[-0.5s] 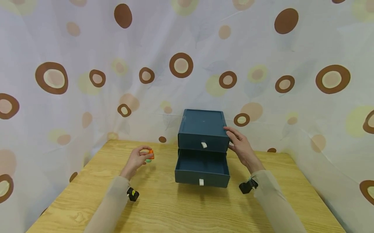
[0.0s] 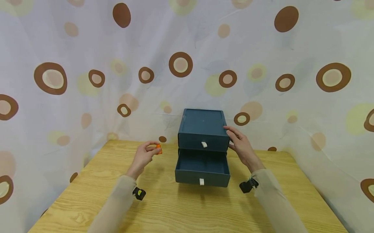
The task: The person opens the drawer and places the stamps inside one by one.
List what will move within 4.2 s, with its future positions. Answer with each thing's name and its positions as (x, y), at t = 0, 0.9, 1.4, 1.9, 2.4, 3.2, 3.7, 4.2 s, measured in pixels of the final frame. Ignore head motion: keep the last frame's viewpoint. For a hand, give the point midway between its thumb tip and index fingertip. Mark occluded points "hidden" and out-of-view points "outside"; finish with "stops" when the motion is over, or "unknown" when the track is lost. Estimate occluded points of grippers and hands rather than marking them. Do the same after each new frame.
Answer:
orange stamp: (159, 149) (169, 144) (175, 143) (181, 145) (187, 150) (190, 158) (191, 159) (191, 161)
left hand: (166, 145) (176, 142) (182, 140) (188, 143) (193, 147) (196, 155) stops

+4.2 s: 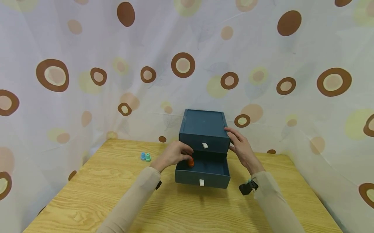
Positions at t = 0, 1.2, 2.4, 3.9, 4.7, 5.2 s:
light blue stamp: (143, 156) (143, 156) (143, 156) (143, 157) (143, 153) (152, 153)
left hand: (196, 154) (178, 144) (151, 144) (150, 154) (149, 149) (158, 148)

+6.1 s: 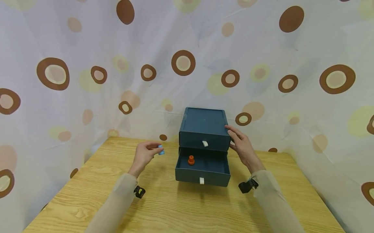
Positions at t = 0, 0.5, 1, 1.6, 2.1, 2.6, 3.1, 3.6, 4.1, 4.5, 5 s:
light blue stamp: (161, 150) (166, 148) (174, 149) (185, 151) (193, 154) (199, 155) (201, 158) (203, 160) stops
left hand: (168, 145) (173, 143) (180, 143) (192, 147) (199, 149) (205, 151) (207, 155) (209, 156) (207, 155) (206, 152) (199, 147)

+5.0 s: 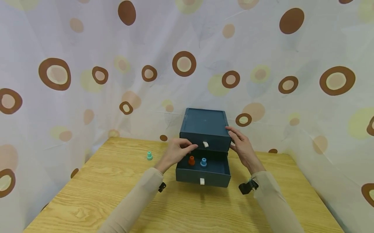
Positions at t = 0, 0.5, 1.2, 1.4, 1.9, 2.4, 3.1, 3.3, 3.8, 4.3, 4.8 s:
left hand: (200, 147) (191, 145) (178, 143) (175, 144) (167, 147) (159, 147) (154, 147) (155, 148) (157, 151) (158, 152) (159, 149)

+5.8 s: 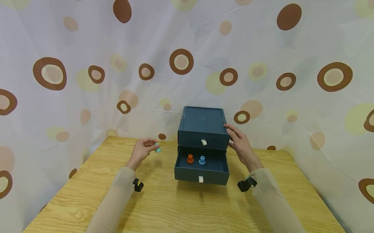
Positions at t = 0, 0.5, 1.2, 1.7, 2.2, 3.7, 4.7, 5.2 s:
mint green stamp: (158, 148) (160, 147) (165, 145) (171, 143) (182, 144) (203, 160) (213, 162) (215, 162)
left hand: (164, 142) (167, 142) (172, 140) (177, 137) (188, 140) (210, 155) (220, 158) (222, 157)

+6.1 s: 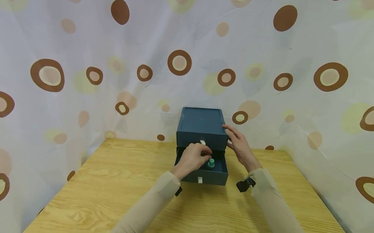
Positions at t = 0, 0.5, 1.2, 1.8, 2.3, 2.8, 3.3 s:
left hand: (215, 154) (207, 150) (205, 161) (205, 172) (207, 180) (207, 177) (207, 172)

